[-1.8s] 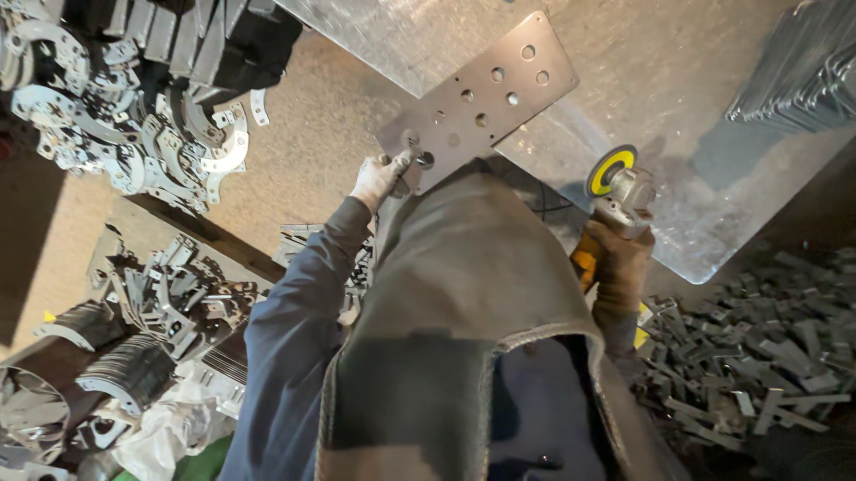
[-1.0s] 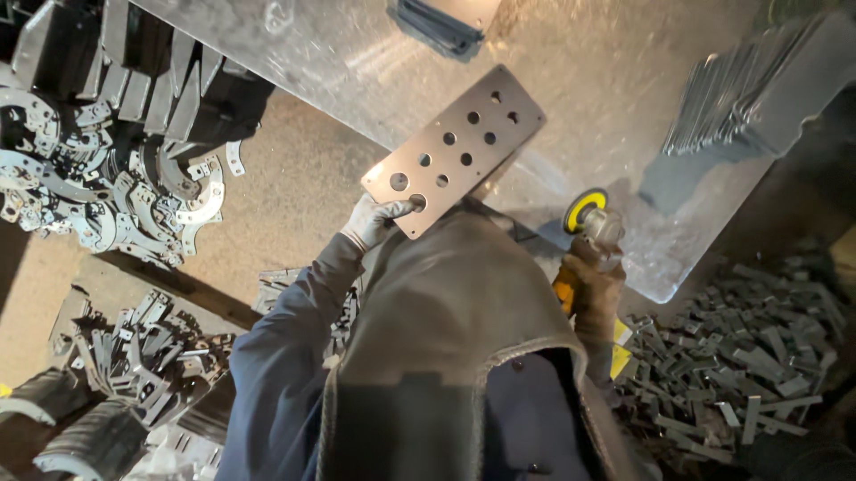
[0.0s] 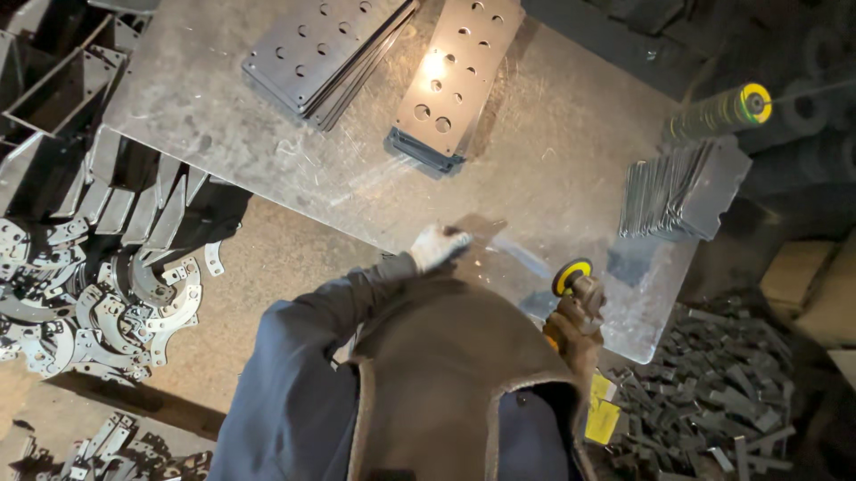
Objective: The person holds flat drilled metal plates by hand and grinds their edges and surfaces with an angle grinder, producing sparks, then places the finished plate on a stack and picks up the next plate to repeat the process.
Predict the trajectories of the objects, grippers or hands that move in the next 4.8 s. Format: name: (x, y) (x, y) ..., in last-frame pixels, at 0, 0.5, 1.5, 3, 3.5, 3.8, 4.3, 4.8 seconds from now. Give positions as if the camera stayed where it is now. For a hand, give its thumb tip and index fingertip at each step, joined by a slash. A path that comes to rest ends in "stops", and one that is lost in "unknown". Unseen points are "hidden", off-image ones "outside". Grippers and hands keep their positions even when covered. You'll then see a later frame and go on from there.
drilled metal plate: (325, 40) (325, 40) (325, 40) (325, 40) (325, 40) (325, 40) (309, 35) (309, 58)
yellow angle grinder: (575, 302) (595, 279) (556, 276) (552, 255) (536, 237) (537, 251) (540, 265) (539, 272)
left hand: (479, 230)/(478, 240) (554, 332)/(564, 282) (554, 285)/(578, 288) (523, 315)/(541, 284) (506, 298)/(523, 262) (424, 196)/(426, 163) (337, 91)/(309, 42) (324, 149)/(313, 91)
right hand: (550, 318)/(556, 304) (583, 281)/(591, 264) (528, 319)/(539, 286) (522, 262)/(548, 228) (514, 237)/(538, 203) (520, 252)/(542, 231) (517, 267)/(529, 257) (515, 275)/(527, 266)

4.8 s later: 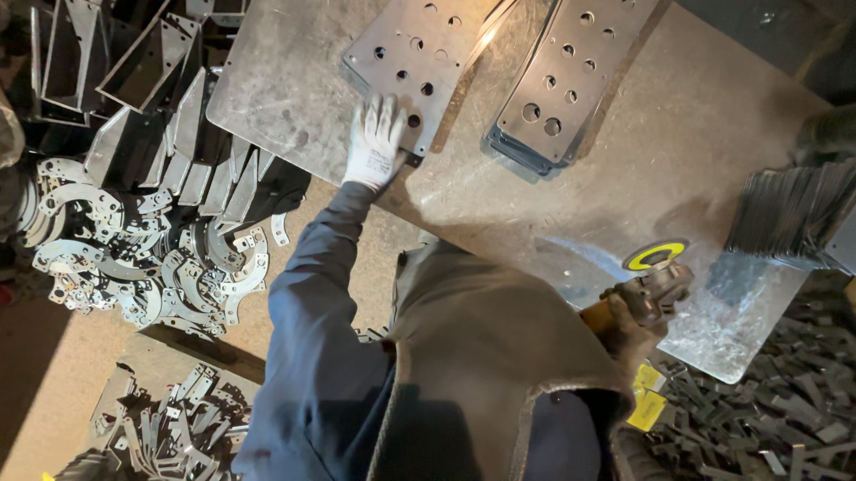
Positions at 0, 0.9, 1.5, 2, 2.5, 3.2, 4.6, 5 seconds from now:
drilled metal plate: (417, 56) (452, 190) (541, 248) (573, 249) (640, 282) (666, 309) (640, 296) (648, 285)
yellow angle grinder: (642, 295) (657, 318) (669, 346) (671, 350) (697, 357) (666, 343) (692, 350) (714, 366)
left hand: (417, 149)/(413, 89) (389, 153)/(375, 142) (476, 226)/(483, 214) (509, 227)/(508, 221) (565, 269)/(580, 255) (559, 284)/(591, 274) (543, 273)/(569, 267) (573, 271)/(583, 262)
right hand: (614, 296)/(627, 286) (630, 320)/(641, 309) (644, 348)/(659, 338) (643, 357)/(667, 340) (660, 384)/(694, 327) (638, 375)/(672, 324) (685, 348)/(681, 332) (690, 372)/(702, 353)

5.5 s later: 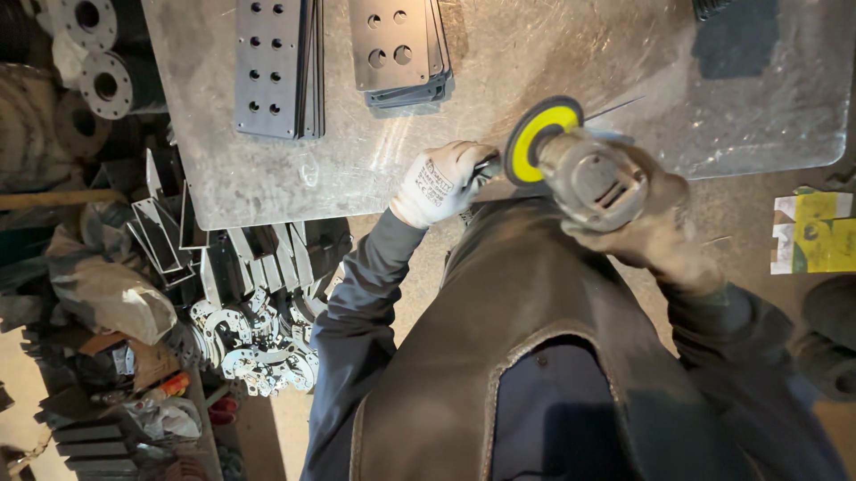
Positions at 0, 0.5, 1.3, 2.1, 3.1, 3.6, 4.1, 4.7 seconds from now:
drilled metal plate: (588, 118) (591, 116) (546, 136) (538, 136) (454, 166) (471, 168) (470, 167) (505, 162)
yellow angle grinder: (591, 182) (593, 175) (655, 159) (687, 153) (669, 226) (663, 220) (660, 209) (580, 199)
left hand: (477, 177)/(491, 152) (477, 177)/(488, 158) (474, 173)/(473, 161) (450, 170)/(446, 159) (536, 154)/(522, 141) (469, 176)/(458, 158) (403, 180)/(403, 166) (443, 202)/(454, 176)
right hand: (574, 234)/(589, 174) (570, 211)/(590, 155) (624, 181)/(647, 146) (672, 160)/(670, 143) (639, 238)/(652, 203) (632, 233)/(660, 183) (637, 227)/(646, 205) (557, 246)/(570, 166)

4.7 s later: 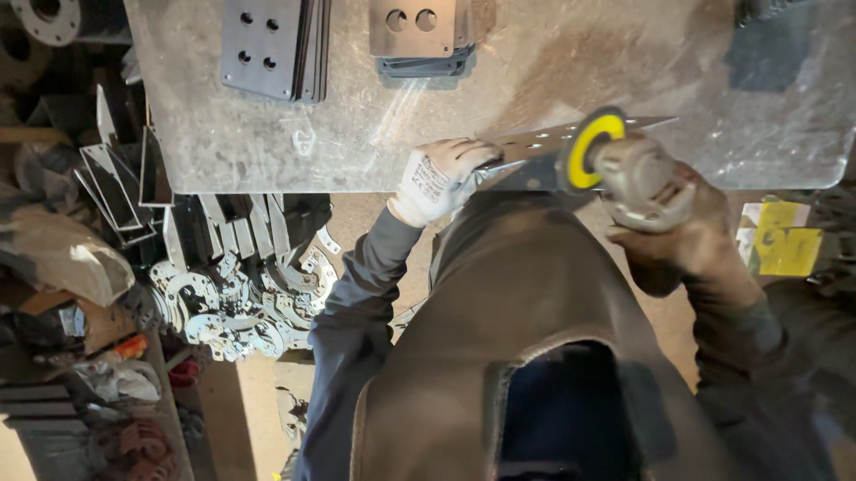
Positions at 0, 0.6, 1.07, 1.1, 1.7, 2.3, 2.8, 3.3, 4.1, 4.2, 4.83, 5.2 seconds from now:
drilled metal plate: (555, 140) (617, 129) (578, 146) (582, 146) (586, 141) (563, 131) (615, 115) (630, 111) (571, 139) (575, 136) (554, 136) (523, 133)
yellow angle grinder: (642, 190) (627, 194) (684, 184) (686, 183) (711, 174) (699, 179) (598, 189) (626, 174) (682, 167) (689, 163) (703, 163) (713, 195)
left hand: (479, 178)/(496, 151) (490, 184)/(514, 160) (482, 186)/(508, 161) (482, 186)/(508, 162) (476, 183)/(499, 161) (487, 167)/(502, 145) (497, 177)/(510, 150) (499, 176)/(515, 156) (484, 183)/(500, 162) (488, 181)/(498, 162) (449, 165)/(465, 148) (440, 153)/(428, 148)
right hand: (610, 236)/(633, 153) (599, 245)/(621, 174) (647, 209)/(665, 174) (649, 207)/(667, 175) (702, 183)/(695, 186) (656, 199)/(681, 165) (577, 226)/(617, 148) (594, 215)/(634, 149) (649, 185)/(676, 151) (658, 184)/(679, 153) (694, 170)/(691, 152) (692, 209)/(710, 162)

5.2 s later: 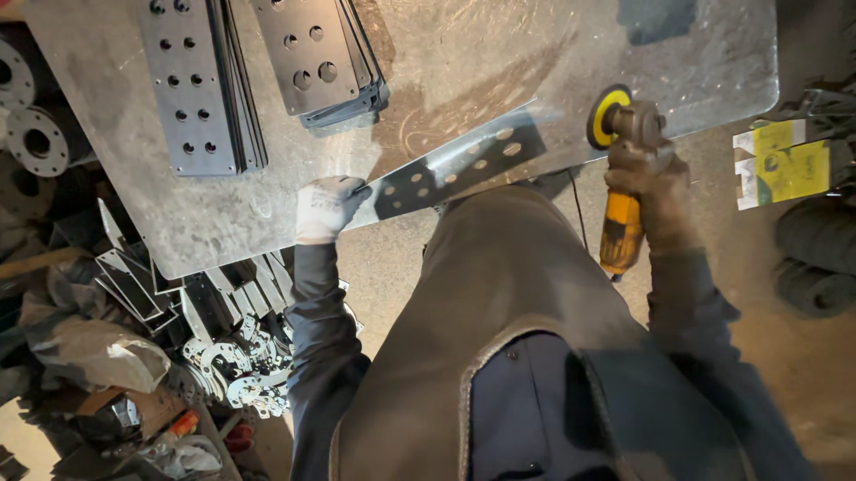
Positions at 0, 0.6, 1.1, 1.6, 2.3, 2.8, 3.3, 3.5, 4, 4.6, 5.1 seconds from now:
drilled metal plate: (448, 147) (437, 151) (446, 168) (440, 175) (440, 181) (436, 179) (483, 180) (497, 133) (518, 105) (486, 119) (451, 140)
yellow angle grinder: (631, 160) (654, 190) (633, 182) (626, 172) (633, 191) (622, 187) (626, 189) (631, 190) (660, 166) (596, 133) (555, 128)
left hand: (376, 187)/(365, 186) (523, 122)/(511, 109) (531, 146)/(530, 138) (518, 171)/(526, 154) (517, 183)/(524, 167) (505, 185)/(523, 168) (503, 188)/(519, 170) (467, 154)/(469, 133) (510, 100)/(491, 90) (471, 136)/(462, 121) (435, 157)/(419, 155)
right hand: (615, 179)/(619, 130) (625, 212)/(641, 166) (600, 210)/(650, 156) (604, 205)/(611, 161) (608, 221)/(615, 180) (601, 224)/(606, 175) (613, 210)/(608, 161) (613, 206)/(616, 165) (629, 199)/(649, 145) (566, 190)/(623, 93) (546, 166)/(541, 115)

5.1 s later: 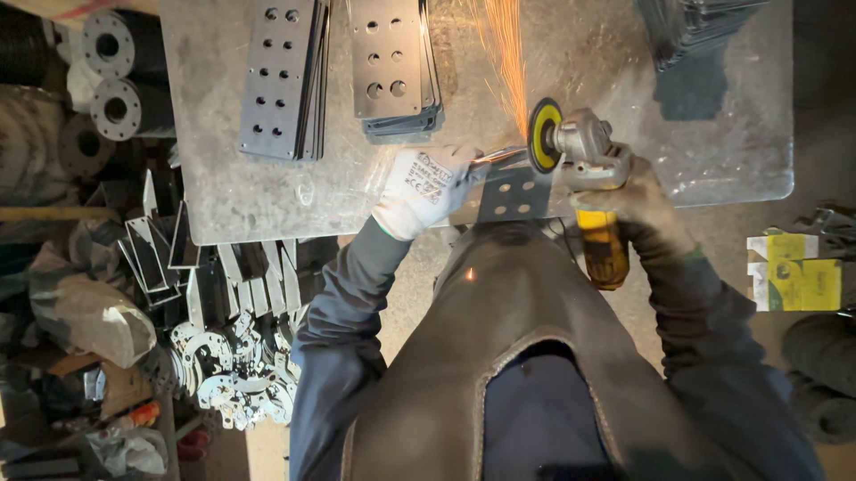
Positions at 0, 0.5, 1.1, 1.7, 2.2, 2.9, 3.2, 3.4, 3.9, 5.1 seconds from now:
drilled metal plate: (498, 158) (472, 169) (447, 178) (517, 156) (527, 155) (492, 172) (494, 173) (487, 171) (474, 172) (461, 194)
yellow angle grinder: (588, 168) (584, 180) (602, 185) (532, 199) (540, 197) (619, 177) (626, 172) (621, 175) (634, 203) (608, 222)
left hand: (480, 170)/(466, 165) (429, 193)/(430, 183) (386, 208)/(384, 204) (432, 214)/(438, 192) (442, 212)/(441, 195) (424, 215)/(428, 198) (424, 210)/(424, 199) (414, 207)/(416, 197) (415, 207)/(404, 198) (504, 196)/(505, 170)
right hand: (576, 199)/(578, 156) (569, 190)/(565, 167) (585, 191)/(584, 178) (520, 242)/(522, 177) (537, 245)/(527, 177) (603, 199)/(602, 179) (622, 182)/(609, 186) (617, 178)/(603, 179) (615, 212)/(618, 194) (594, 245)/(592, 216)

